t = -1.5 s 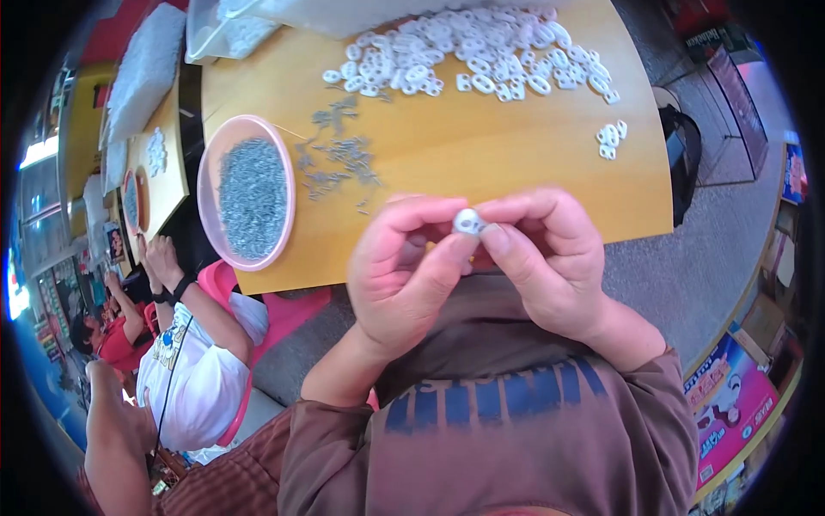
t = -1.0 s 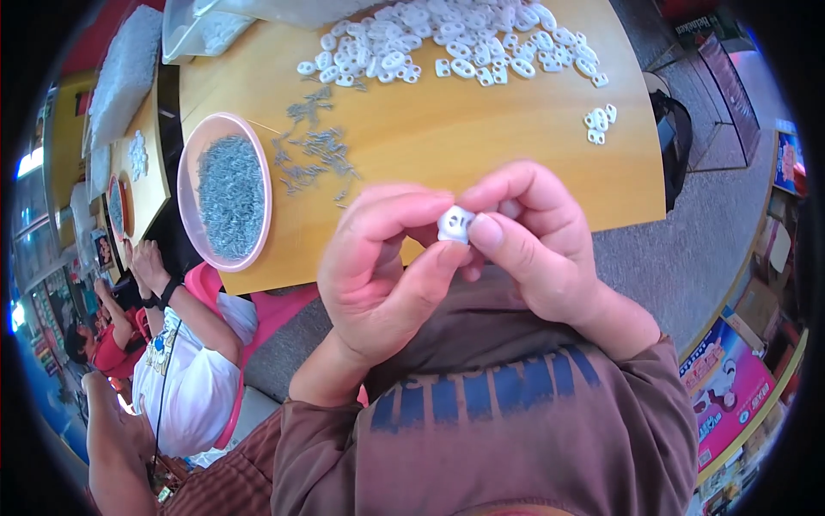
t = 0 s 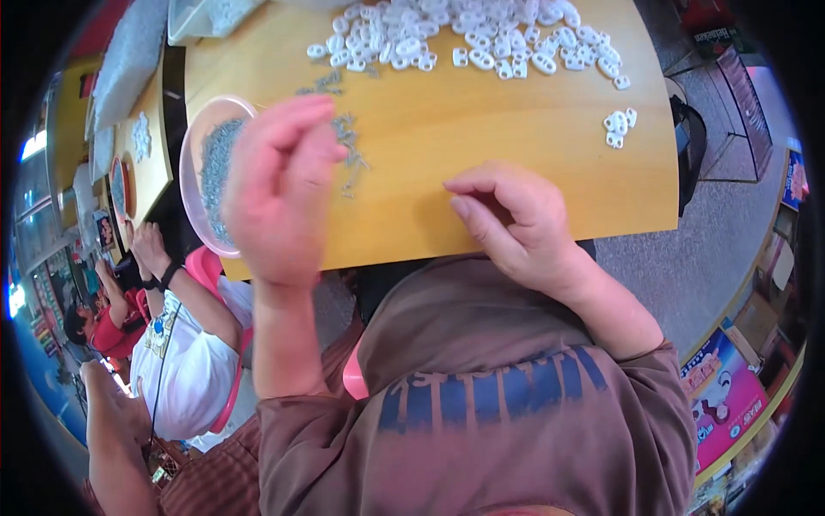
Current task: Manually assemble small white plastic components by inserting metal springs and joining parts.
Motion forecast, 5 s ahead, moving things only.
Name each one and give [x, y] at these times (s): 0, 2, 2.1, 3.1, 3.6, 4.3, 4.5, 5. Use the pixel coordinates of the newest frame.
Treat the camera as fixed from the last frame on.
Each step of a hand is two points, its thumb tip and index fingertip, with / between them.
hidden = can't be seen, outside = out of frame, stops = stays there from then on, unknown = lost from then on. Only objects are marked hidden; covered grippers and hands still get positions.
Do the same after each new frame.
right hand: [463, 202]/[457, 190] [476, 171]/[476, 108] [476, 172]/[476, 109] [631, 181]/[642, 153] [626, 229]/[630, 217] [599, 263]/[614, 259] [594, 253]/[607, 248] [598, 239]/[600, 232]

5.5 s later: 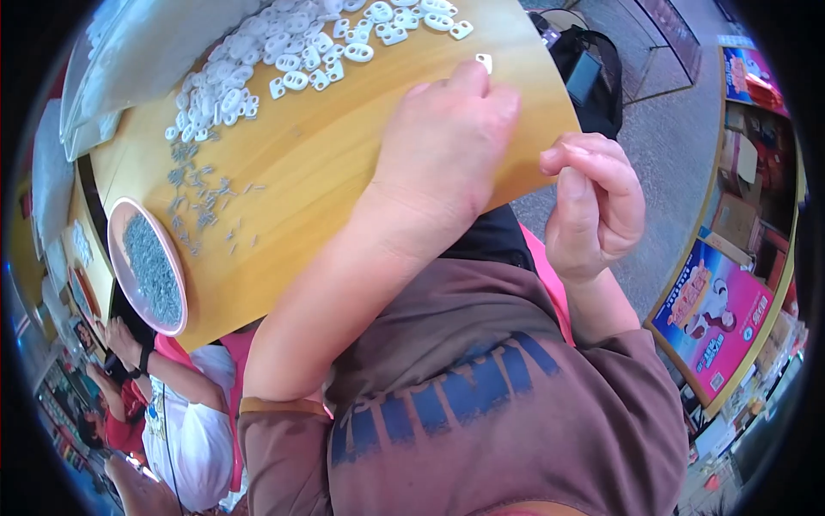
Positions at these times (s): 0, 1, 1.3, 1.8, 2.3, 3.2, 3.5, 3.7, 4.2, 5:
white two-hole plunger: [433, 141] [340, 252] [339, 248] [326, 277] [292, 303] [270, 311] [243, 305] [244, 307] [259, 304] [286, 312]
small metal spring: [255, 241] [255, 241] [255, 241] [255, 241] [255, 241] [247, 264] [244, 273] [248, 307] [261, 308] [289, 320]
left hand: [495, 120]/[493, 106] [317, 270]/[316, 244] [317, 268]/[310, 242] [317, 288]/[308, 273] [286, 311]/[279, 302] [263, 321]/[258, 307] [231, 320]/[223, 293] [227, 327]/[217, 295] [249, 320]/[235, 297] [276, 327]/[260, 310]
right hand: [564, 164]/[568, 154] [365, 272]/[349, 254] [354, 260]/[345, 245] [338, 250]/[334, 237] [291, 224]/[270, 222] [273, 253]/[241, 244] [251, 274]/[223, 258] [248, 309]/[218, 271] [267, 309]/[233, 272] [297, 320]/[256, 285]

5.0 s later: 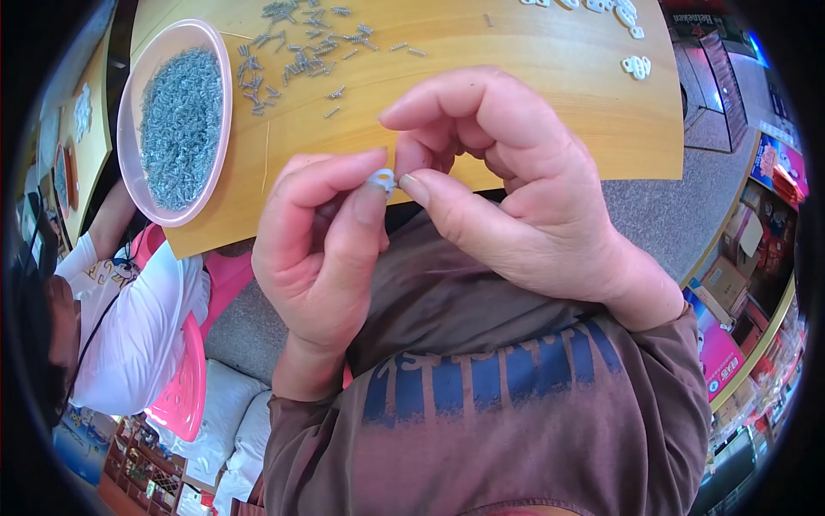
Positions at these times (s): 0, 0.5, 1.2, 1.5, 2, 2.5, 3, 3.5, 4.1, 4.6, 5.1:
white two-hole plunger: [382, 181] [360, 159] [342, 160] [351, 166] [349, 150] [354, 141] [347, 135] [371, 126] [370, 126] [393, 92] [386, 109]
small metal spring: [397, 184] [374, 163] [354, 162] [360, 169] [369, 152] [364, 144] [359, 137] [382, 130] [383, 128] [412, 100] [407, 111]
white oval cord lock housing: hidden hidden hidden hidden hidden hidden hidden hidden hidden [533, 38] [480, 86]
left hand: [372, 190]/[363, 157] [348, 167]/[346, 133] [333, 172]/[327, 137] [343, 178]/[334, 147] [336, 159]/[336, 127] [348, 150]/[344, 123] [340, 140]/[338, 116] [359, 133]/[361, 109] [359, 131]/[363, 107] [372, 100]/[388, 58] [367, 114]/[381, 72]
right hand: [420, 181]/[392, 115] [394, 157]/[385, 111] [376, 167]/[373, 135] [375, 175]/[376, 146] [385, 165]/[381, 116] [382, 144]/[392, 151] [571, 18]/[581, 6] outside outside [569, 33]/[522, 1] [507, 86]/[475, 61]

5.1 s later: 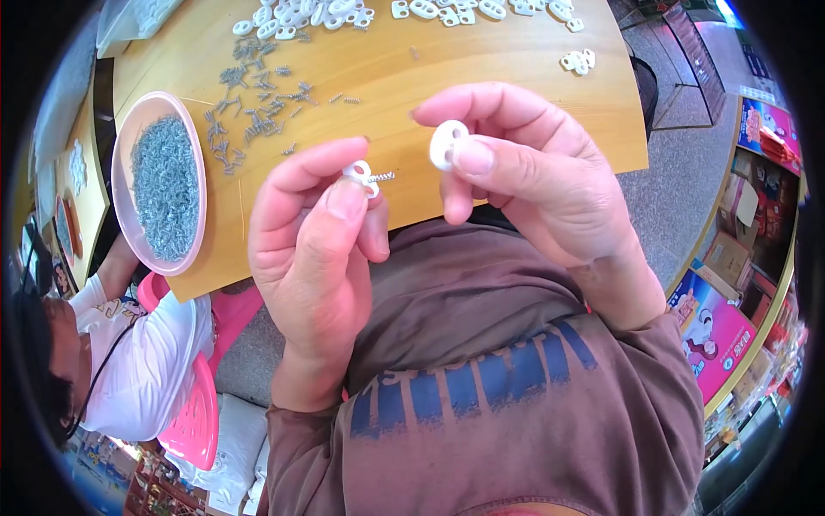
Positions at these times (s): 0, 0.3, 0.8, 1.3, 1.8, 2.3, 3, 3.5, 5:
white two-hole plunger: [361, 179] [365, 182] [374, 187] [379, 187] [381, 188] [388, 192] [402, 188] [406, 199] [417, 229]
small metal spring: [382, 177] [385, 180] [393, 181] [396, 182] [397, 184] hidden hidden hidden hidden
white oval cord lock housing: [449, 144] [428, 155] [420, 156] [421, 168] [420, 170] [417, 185] [424, 169] [421, 177] [421, 207]
left hand: [344, 188]/[351, 140] [345, 194]/[355, 141] [364, 198]/[357, 146] [372, 194]/[362, 153] [377, 195]/[368, 160] [380, 200]/[370, 165] [399, 212]/[376, 161] [412, 223]/[378, 175] [404, 245]/[386, 183]
right hand: [474, 143]/[441, 116] [458, 152]/[426, 136] [452, 148]/[400, 137] [444, 168]/[402, 145] [433, 190]/[403, 146] [436, 211]/[402, 158] [446, 192]/[409, 144] [449, 188]/[402, 155] [436, 258]/[414, 191]

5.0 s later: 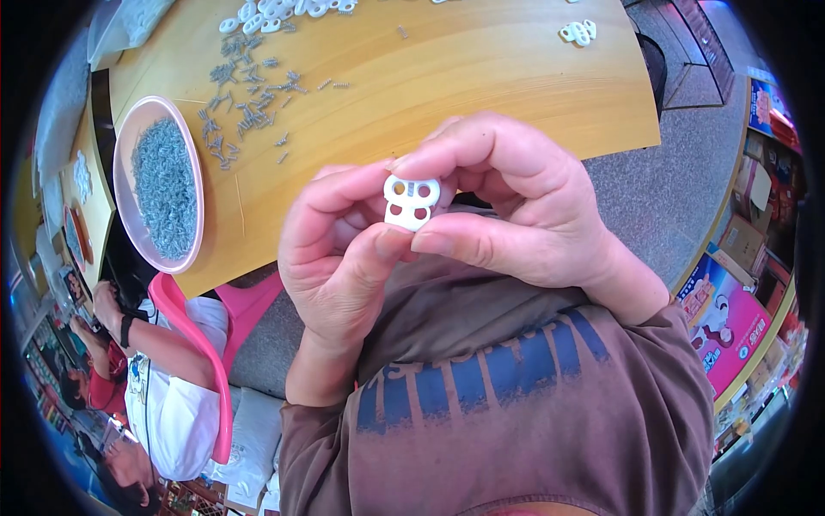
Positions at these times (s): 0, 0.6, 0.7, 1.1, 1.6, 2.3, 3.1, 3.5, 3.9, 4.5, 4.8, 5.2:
white two-hole plunger: [407, 215] [413, 228] [412, 231] [409, 235] [403, 228] [397, 204] [359, 113] hidden hidden hidden hidden hidden
white oval cord lock housing: [411, 191] [416, 209] [415, 214] [411, 223] [403, 210] [397, 193] [362, 102] hidden hidden hidden hidden hidden
left hand: [394, 233]/[373, 168] [402, 244]/[381, 194] [402, 248]/[380, 200] [398, 249]/[376, 209] [391, 251]/[367, 190] [373, 215]/[367, 173] [332, 115]/[341, 96] unknown
right hand: [430, 245]/[401, 175] [437, 247]/[411, 199] [437, 249]/[412, 203] [434, 252]/[410, 215] [428, 252]/[396, 192] [412, 218]/[389, 176] [400, 141]/[361, 84] [439, 111]/[412, 81] [479, 109]/[456, 88] [468, 76]/[447, 58] [476, 60]/[451, 43] [480, 63]/[454, 43]

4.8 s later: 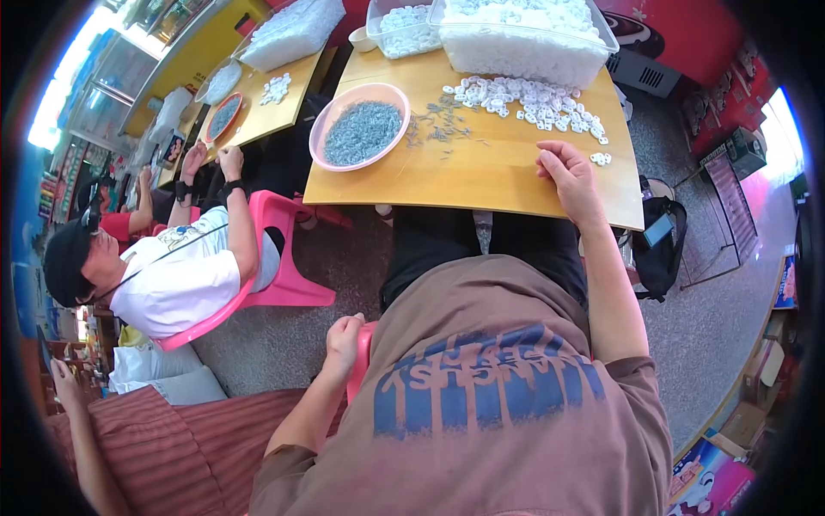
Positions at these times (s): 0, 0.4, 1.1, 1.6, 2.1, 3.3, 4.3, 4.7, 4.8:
white oval cord lock housing: [601, 159] [601, 159] [601, 159] [601, 159] [601, 159] [576, 156] [550, 128] stops
white two-hole plunger: [594, 157] [594, 157] [594, 157] [594, 157] [594, 157] hidden [508, 162] [497, 149] [498, 145]
left hand: [359, 317]/[365, 324] [356, 319]/[363, 323] [344, 328]/[353, 331] [340, 320]/[338, 317] [571, 161]/[578, 148] [573, 163]/[569, 153] [503, 170]/[501, 165] [486, 164]/[490, 149] [486, 162]/[492, 148]
right hand: [545, 154]/[538, 146] [546, 154]/[539, 146] [543, 161]/[537, 152] [540, 175]/[540, 172] [540, 219]/[568, 222] [587, 156]/[584, 146] [539, 156]/[539, 144] [512, 153]/[505, 141] [513, 150]/[508, 136]

